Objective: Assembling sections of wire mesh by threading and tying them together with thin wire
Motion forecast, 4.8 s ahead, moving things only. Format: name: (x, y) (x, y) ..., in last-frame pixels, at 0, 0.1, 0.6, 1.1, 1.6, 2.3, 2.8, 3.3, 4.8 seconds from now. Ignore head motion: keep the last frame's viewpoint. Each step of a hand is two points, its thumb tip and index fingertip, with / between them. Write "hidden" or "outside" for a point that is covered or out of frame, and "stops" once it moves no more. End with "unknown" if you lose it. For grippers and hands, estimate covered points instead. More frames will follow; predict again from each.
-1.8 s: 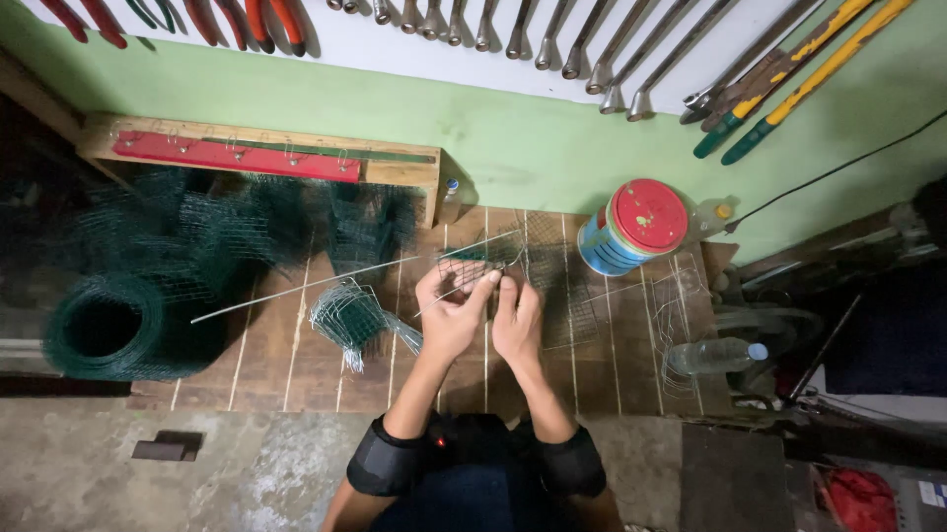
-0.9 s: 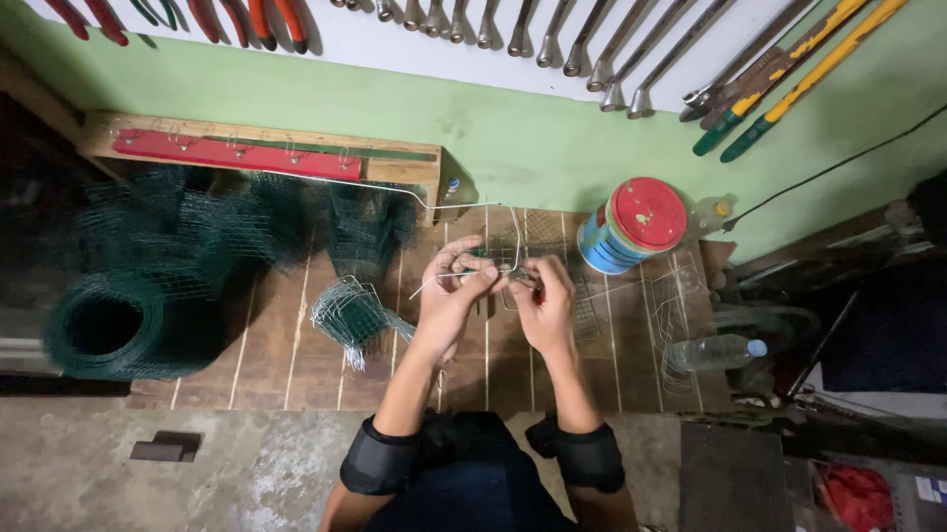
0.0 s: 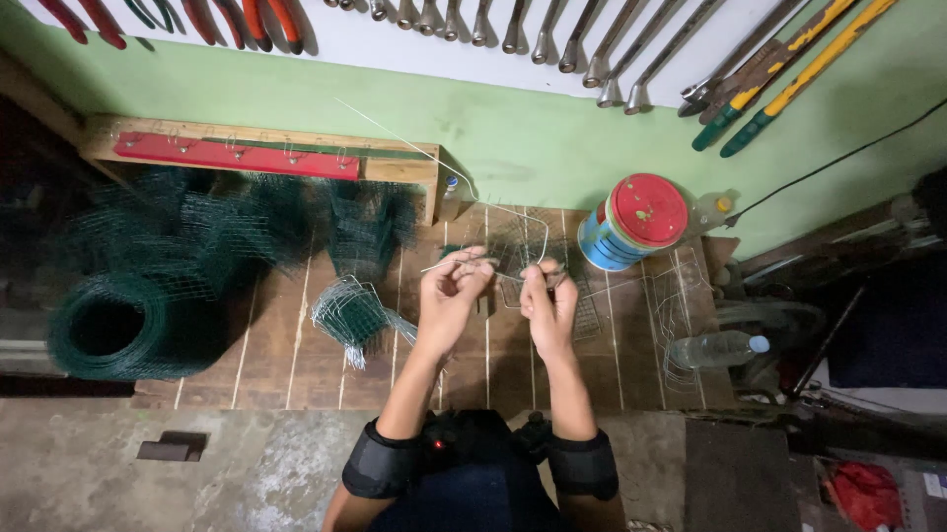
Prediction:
long bent silver wire: (515, 211) (520, 212) (526, 207) (529, 211) (517, 213) (489, 226) (482, 203) (484, 208) (488, 211)
small red-handled pliers: (553, 278) (556, 277) (552, 280) (547, 280) (535, 283) (523, 286) (509, 294) (497, 283) (498, 282)
left hand: (486, 270)/(485, 251) (482, 267)/(485, 257) (485, 271)/(474, 243) (489, 280)/(474, 254) (483, 273)/(462, 259) (475, 285)/(462, 278) (464, 267)/(477, 249) (466, 271)/(480, 254) (480, 277)/(482, 254)
right hand: (532, 271)/(528, 281) (535, 269)/(529, 279) (528, 274)/(522, 274) (521, 272)/(520, 286) (512, 272)/(513, 285) (502, 278)/(509, 291) (520, 285)/(501, 283) (500, 289)/(488, 291) (504, 286)/(489, 283)

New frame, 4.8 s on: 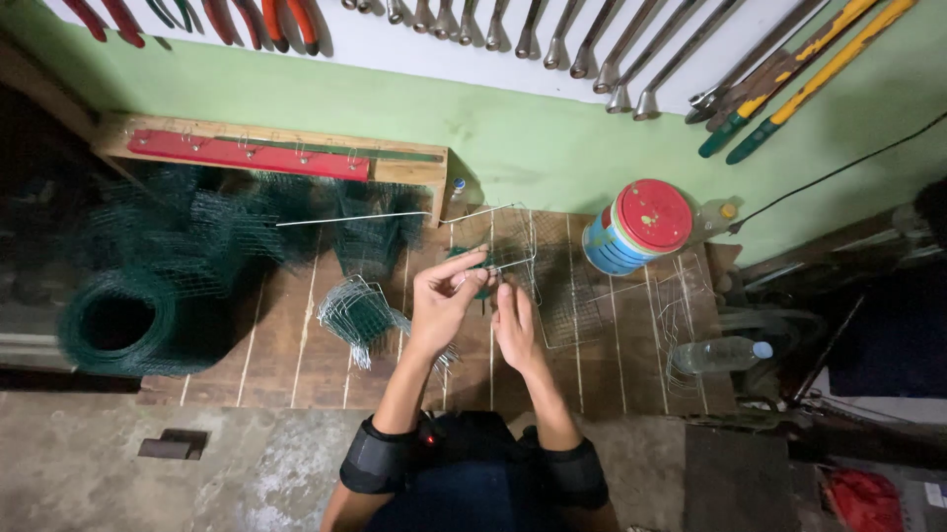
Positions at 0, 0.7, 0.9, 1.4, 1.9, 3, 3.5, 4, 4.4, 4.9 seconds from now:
long bent silver wire: (491, 210) (502, 211) (516, 214) (535, 216) (556, 219) (560, 267) (532, 219) (567, 268) (580, 310) (539, 295)
small red-handled pliers: (500, 281) (510, 278) (517, 279) (547, 287) (564, 286) (550, 296) (555, 293) (612, 283) (601, 286) (579, 294)
left hand: (482, 275)/(485, 253) (502, 277)/(505, 256) (510, 276)/(513, 259) (522, 289)/(526, 262) (539, 293)/(543, 269) (547, 302)/(562, 283) (535, 283)/(536, 261) (542, 324)/(539, 293) (522, 331)/(529, 265) (501, 268)/(483, 241)
right hand: (506, 285)/(491, 282) (519, 290)/(514, 280) (527, 286)/(514, 285) (549, 289)/(543, 274) (553, 289)/(558, 275) (561, 296)/(550, 291) (553, 300)/(554, 301) (593, 276)/(593, 270) (577, 285)/(572, 298) (557, 288)/(545, 299)

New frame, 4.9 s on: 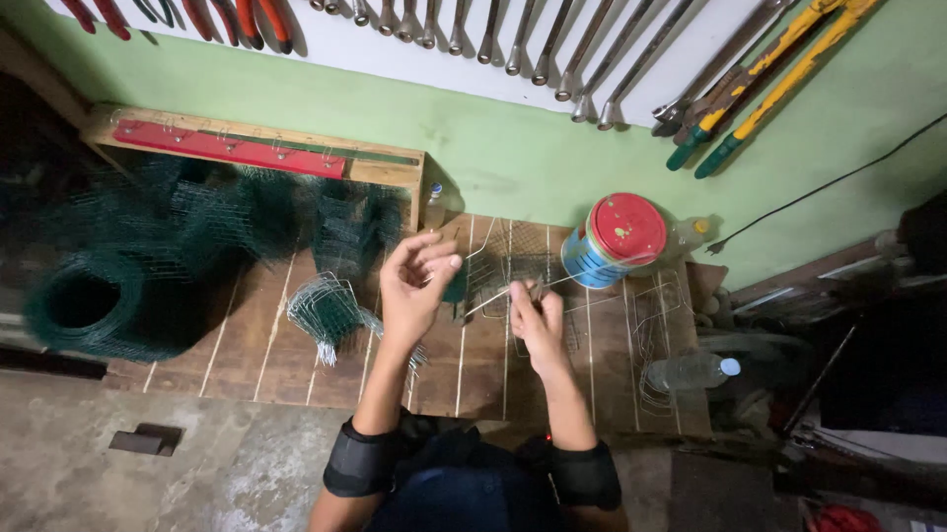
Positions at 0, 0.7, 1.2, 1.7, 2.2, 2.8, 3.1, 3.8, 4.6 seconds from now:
long bent silver wire: (496, 296) (499, 281) (499, 282) (501, 282) (502, 280) (502, 280) (502, 267) (510, 291) (507, 286)
small red-handled pliers: (536, 296) (543, 306) (543, 308) (544, 304) (507, 293) (504, 295) (503, 321) (521, 293) (516, 292)
left hand: (454, 264)/(439, 237) (496, 292)/(492, 255) (500, 295)/(490, 254) (490, 291)/(491, 257) (495, 287)/(491, 258) (498, 289)/(500, 267) (489, 294)/(505, 273) (500, 295)/(503, 265) (501, 294)/(501, 269)
right hand: (514, 289)/(503, 300) (540, 283)/(529, 297) (536, 286)/(525, 298) (537, 288)/(520, 290) (508, 297)/(493, 288) (512, 297)/(494, 304) (514, 295)/(500, 323) (515, 297)/(520, 283) (510, 296)/(510, 294)

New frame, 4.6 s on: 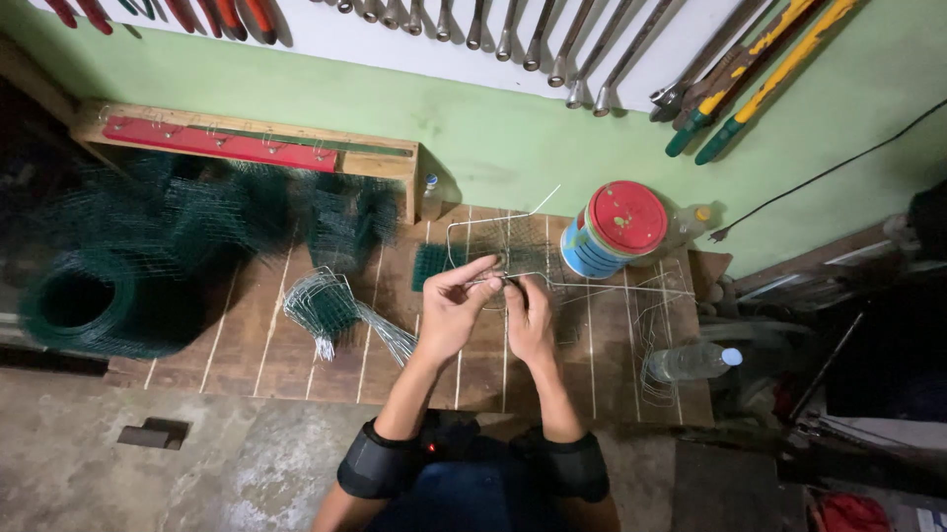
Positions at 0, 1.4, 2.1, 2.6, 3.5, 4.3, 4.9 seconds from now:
long bent silver wire: (503, 276) (503, 273) (505, 283) (513, 284) (479, 275) (449, 265) (459, 268)
small red-handled pliers: (512, 282) (514, 288) (528, 305) (553, 306) (520, 302) (482, 296) (487, 299)
left hand: (496, 285)/(496, 259) (487, 281)/(485, 252) (489, 289)/(485, 246) (498, 298)/(495, 255) (455, 282)/(458, 252) (428, 277)/(427, 240) (439, 266)/(438, 245)
right hand: (506, 286)/(507, 284) (505, 290)/(511, 277) (497, 307)/(507, 293) (551, 279)/(540, 292) (515, 278)/(504, 280) (479, 268)/(469, 273) (483, 274)/(473, 274)

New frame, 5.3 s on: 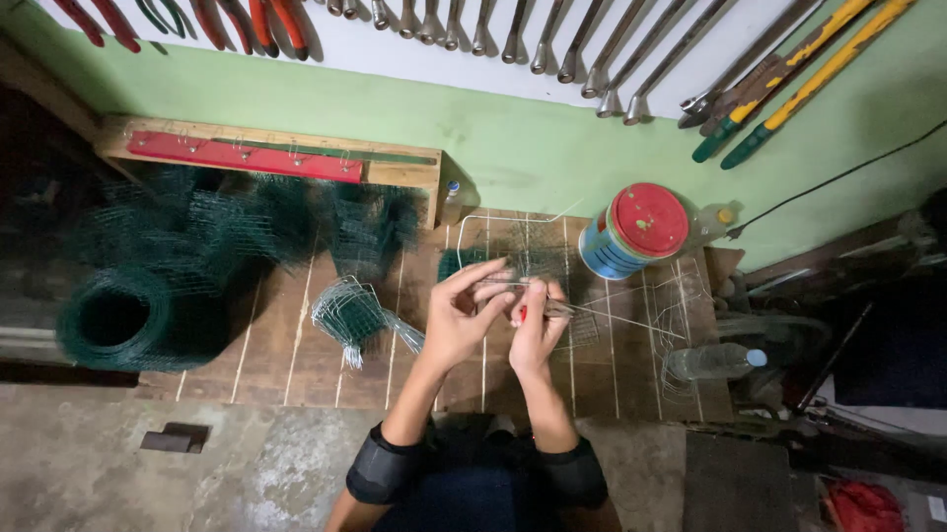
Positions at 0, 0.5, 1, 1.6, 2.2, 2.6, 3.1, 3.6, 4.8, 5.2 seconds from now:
long bent silver wire: (515, 284) (499, 279) (487, 276) (479, 273) (485, 278) (480, 277) (513, 234) (481, 213) (513, 222) (517, 215)
small red-handled pliers: (543, 310) (523, 307) (513, 299) (505, 293) (521, 293) (533, 281) (504, 282) (516, 266) (526, 291) (541, 291)
left hand: (508, 297)/(504, 262) (491, 283)/(482, 253) (479, 276)/(479, 249) (464, 273)/(470, 245) (482, 278)/(484, 258) (437, 254)/(431, 227) (451, 266)/(431, 244) (448, 264)/(448, 261) (483, 279)/(475, 261) (490, 276)/(481, 258)
right hand: (541, 287)/(525, 290) (517, 281)/(505, 291) (502, 277)/(493, 286) (483, 283)/(484, 270) (499, 276)/(497, 277) (507, 268)/(504, 269) (473, 276)/(474, 276) (493, 261)/(492, 253) (503, 278)/(500, 280) (519, 279)/(518, 288)

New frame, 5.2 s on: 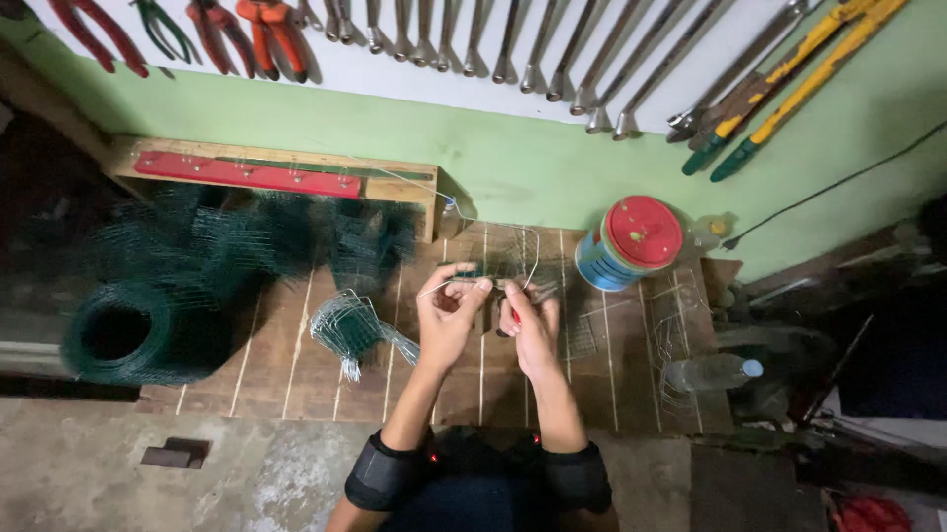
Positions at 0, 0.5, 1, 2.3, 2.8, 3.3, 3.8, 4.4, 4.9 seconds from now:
long bent silver wire: (509, 225) (529, 242) (538, 255) (545, 255) (547, 252) (547, 250) (546, 254) stops
small red-handled pliers: (534, 299) (550, 313) (555, 318) (572, 322) (570, 321) (578, 321) (567, 324) stops
left hand: (485, 286)/(475, 268) (509, 316)/(497, 280) (516, 307)/(506, 297) (516, 313)/(505, 316) (515, 308)/(506, 307) (517, 310)/(513, 295) (501, 303)/(498, 303) (513, 308)/(506, 285) (506, 309)/(501, 287)
right hand: (512, 287)/(512, 296) (530, 299)/(530, 310) (531, 308)/(530, 320) (549, 309)/(546, 310) (546, 308)/(545, 315) (557, 307)/(554, 314) (544, 310)/(541, 321) (547, 309)/(545, 320) (542, 314)/(538, 324)

